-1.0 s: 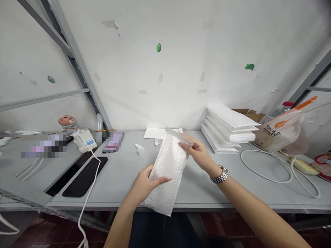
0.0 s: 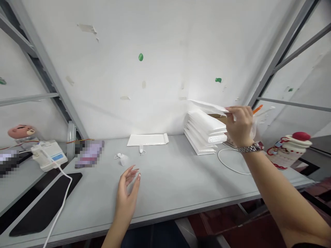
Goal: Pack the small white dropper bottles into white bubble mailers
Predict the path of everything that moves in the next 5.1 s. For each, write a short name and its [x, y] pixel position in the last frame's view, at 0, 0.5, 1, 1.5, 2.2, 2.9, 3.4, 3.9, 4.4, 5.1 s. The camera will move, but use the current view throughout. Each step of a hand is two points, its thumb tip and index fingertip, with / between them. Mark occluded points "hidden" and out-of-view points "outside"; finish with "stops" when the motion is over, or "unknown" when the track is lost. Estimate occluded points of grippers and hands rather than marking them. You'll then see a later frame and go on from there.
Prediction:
white bubble mailer: [209, 107] [209, 117] [207, 117] [205, 116] [182, 145] stops
white bubble mailer: [206, 121] [206, 121] [206, 121] [206, 121] [206, 121] [206, 121] [206, 121] [185, 138] [198, 122] [210, 122]
right hand: [229, 112]/[224, 113] [223, 124]/[218, 125] [223, 125]/[218, 125] [219, 126]/[214, 126] [222, 125]/[215, 124] [221, 134]/[214, 131] [217, 139]/[213, 128] [188, 151]/[192, 153] [206, 131]/[208, 137] [221, 127]/[224, 128]

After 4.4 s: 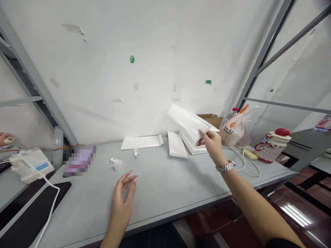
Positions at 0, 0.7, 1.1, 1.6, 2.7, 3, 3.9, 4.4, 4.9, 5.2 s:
white bubble mailer: [176, 145] [176, 145] [176, 145] [176, 145] [194, 114] [195, 117] [198, 124] [181, 143] [172, 149] [172, 152]
white bubble mailer: [190, 123] [203, 122] [204, 120] [170, 144] stops
right hand: [199, 130]/[201, 137] [213, 126]/[215, 127] [216, 125]/[218, 132] [183, 158]/[186, 160] [212, 121]/[215, 127] unknown

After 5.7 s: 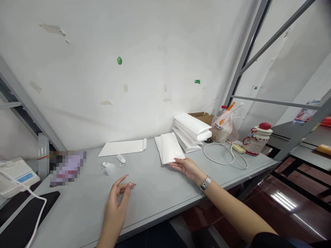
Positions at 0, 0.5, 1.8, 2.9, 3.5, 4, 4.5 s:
white bubble mailer with flap: [123, 147] [123, 147] [123, 147] [125, 147] [133, 140] [136, 168] [130, 198]
right hand: [174, 158]/[174, 159] [180, 154]/[183, 157] [170, 148]/[167, 142] [148, 150]/[141, 148] [159, 135]/[157, 135] [176, 180]/[167, 177] [182, 172]/[173, 171]

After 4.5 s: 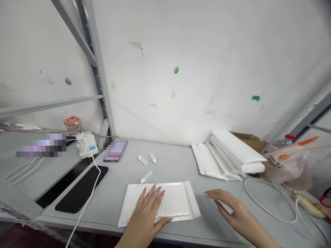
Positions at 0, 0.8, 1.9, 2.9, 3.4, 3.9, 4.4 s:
white bubble mailer with flap: [159, 203] [152, 196] [155, 190] [151, 190] [148, 197] [145, 195] [144, 190]
small white dropper bottle: [146, 177] [167, 172] [183, 193] hidden hidden hidden hidden
small white dropper bottle: [153, 158] [153, 158] [153, 158] [153, 158] [153, 158] [165, 156] [182, 173]
left hand: [168, 217]/[169, 191] [168, 225]/[165, 186] [163, 196]/[169, 178] [155, 197]/[160, 181] [152, 205]/[157, 183] [149, 201]/[154, 181] [147, 194]/[151, 175]
right hand: [218, 202]/[207, 195] [166, 179]/[166, 174] [183, 207]/[180, 197] [180, 186]/[175, 175] [154, 159]/[156, 155] [168, 158]/[169, 160] [187, 173]/[187, 177]

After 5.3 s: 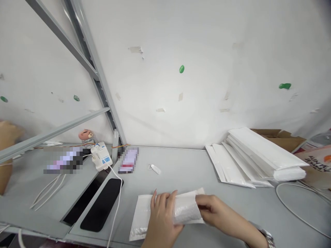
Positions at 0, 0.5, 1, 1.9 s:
white bubble mailer with flap: [169, 212] [167, 217] [166, 208] [186, 209]
small white dropper bottle: [156, 169] [155, 168] [169, 167] hidden
left hand: [177, 215]/[177, 192] [188, 241]/[177, 194] [182, 215]/[174, 191] [197, 213]/[189, 188]
right hand: [195, 211]/[187, 217] [161, 172]/[156, 168] [175, 173]/[171, 163] [215, 190]/[209, 186]

